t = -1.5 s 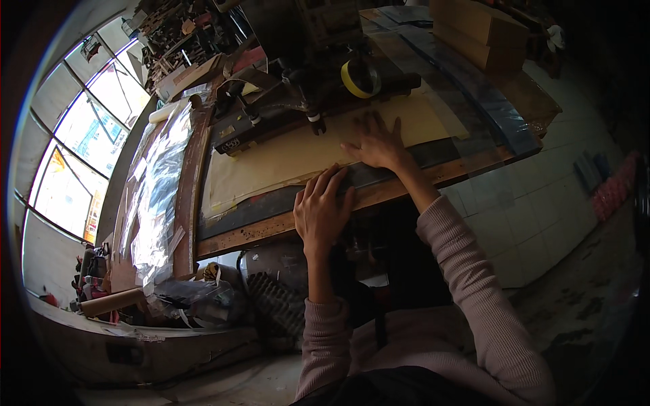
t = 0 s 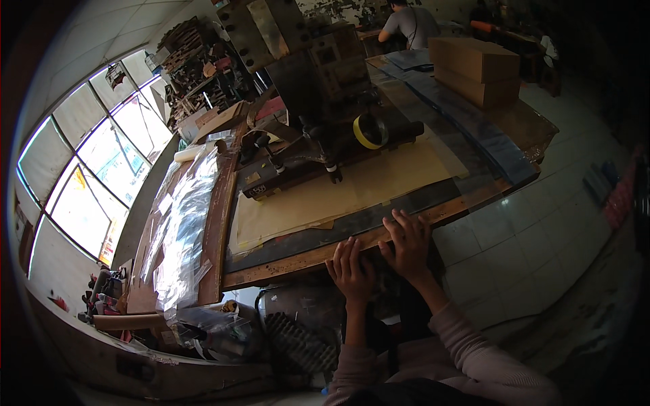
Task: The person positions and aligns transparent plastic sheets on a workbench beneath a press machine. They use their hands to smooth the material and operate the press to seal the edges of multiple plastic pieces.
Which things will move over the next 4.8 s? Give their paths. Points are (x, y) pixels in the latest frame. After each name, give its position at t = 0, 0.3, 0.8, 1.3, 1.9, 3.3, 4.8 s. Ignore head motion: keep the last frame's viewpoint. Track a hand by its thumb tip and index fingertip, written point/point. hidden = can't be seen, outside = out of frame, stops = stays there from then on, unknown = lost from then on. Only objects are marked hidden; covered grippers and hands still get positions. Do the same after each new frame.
clear plastic sheet: (368, 218) (370, 218) (369, 219) (369, 219) (369, 219) (420, 265) (182, 191)
left hand: (362, 256)/(356, 242) (362, 258)/(356, 243) (362, 259)/(356, 243) (361, 259)/(355, 243) (363, 258)/(357, 243) (397, 277)/(391, 244) (157, 264)/(154, 256)

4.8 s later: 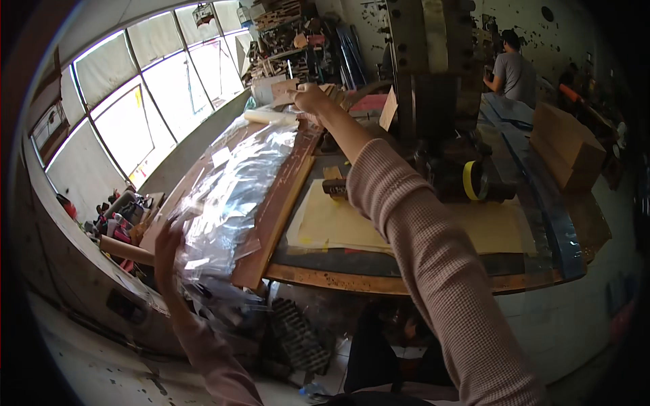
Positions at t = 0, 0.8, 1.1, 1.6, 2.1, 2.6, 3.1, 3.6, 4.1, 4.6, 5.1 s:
clear plastic sheet: hidden hidden hidden (510, 230) (511, 229) (521, 215) (547, 139) (572, 205) (437, 329) (440, 320) (420, 316)
left hand: (179, 229)/(178, 218) (257, 206)/(255, 194) (448, 323)/(458, 309) (499, 324)/(506, 313) (501, 322)/(504, 292) (509, 318)/(511, 283) (513, 314)/(520, 295) (514, 299)/(512, 288) (374, 371)/(417, 355) (390, 346)/(390, 325) (383, 334)/(411, 334)
right hand: (285, 89)/(290, 93) (535, 296)/(550, 293) (526, 295)/(541, 293) (524, 294)/(538, 293) (527, 294)/(532, 303) (571, 221)/(562, 230) unknown

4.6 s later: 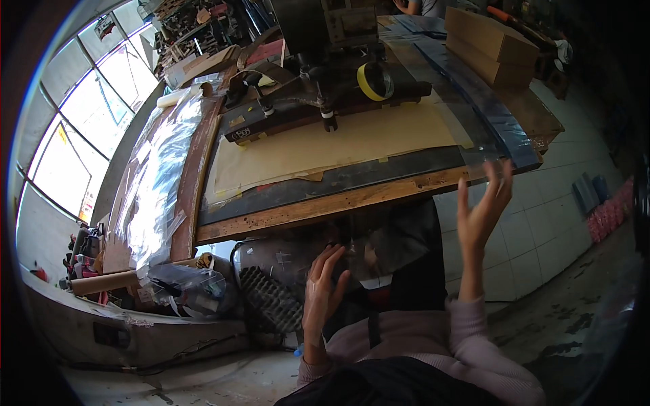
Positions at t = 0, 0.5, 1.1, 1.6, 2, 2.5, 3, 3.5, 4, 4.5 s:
clear plastic sheet: (391, 233) (376, 235) (372, 230) (370, 215) (372, 212) (363, 202) stops
left hand: (348, 273)/(341, 250) (344, 263)/(375, 258) (361, 260)/(376, 254) (362, 245)/(358, 243) (353, 216)/(356, 215) (330, 159)/(327, 155) (337, 161)/(333, 159) stops
right hand: (463, 178)/(481, 165) (358, 175)/(374, 141) (359, 181)/(373, 147) (361, 179)/(376, 147) (355, 170)/(370, 140) (352, 166)/(366, 137) stops

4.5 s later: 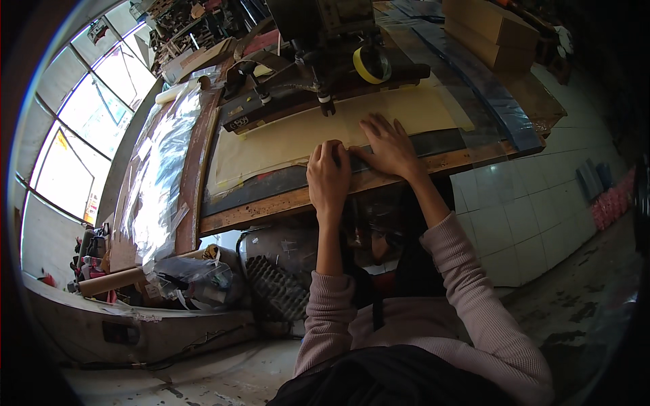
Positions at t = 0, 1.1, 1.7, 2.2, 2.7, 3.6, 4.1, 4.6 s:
clear plastic sheet: (365, 185) (365, 182) (366, 183) (367, 182) (366, 182) (368, 178) (374, 176) (380, 160)
left hand: (339, 146)/(336, 143) (342, 146)/(339, 145) (342, 146)/(339, 144) (343, 146)/(339, 145) (342, 146)/(339, 144) (341, 147)/(338, 144) (352, 152)/(354, 137) (359, 154)/(361, 149)

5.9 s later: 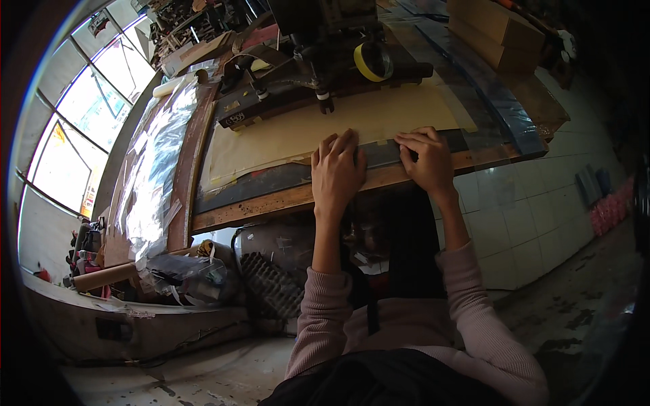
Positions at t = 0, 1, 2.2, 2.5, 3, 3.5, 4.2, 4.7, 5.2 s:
clear plastic sheet: (380, 178) (381, 155) (381, 160) stops
left hand: (361, 150)/(355, 137) (369, 127)/(355, 110) (373, 127)/(365, 115) (372, 125)/(365, 116) stops
right hand: (403, 147)/(398, 138) (379, 114)/(382, 105) (374, 112)/(377, 109) (374, 116)/(378, 116) (374, 116)/(377, 114) (374, 111)/(376, 110) (374, 112)/(373, 105) stops

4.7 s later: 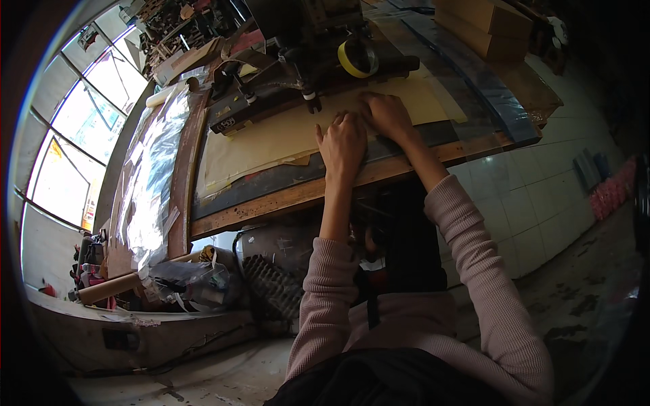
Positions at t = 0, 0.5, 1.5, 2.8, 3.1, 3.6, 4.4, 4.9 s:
left hand: (357, 122)/(354, 115) (358, 123)/(353, 114) (364, 148)/(361, 133) (363, 146)/(358, 147) (362, 147)/(359, 146) (363, 147)/(358, 147) (363, 146)/(358, 146) (347, 141)/(348, 137)
right hand: (363, 107)/(362, 99) (362, 106)/(362, 99) (371, 134)/(369, 128) (378, 137)/(377, 133) (378, 137)/(378, 133) unknown

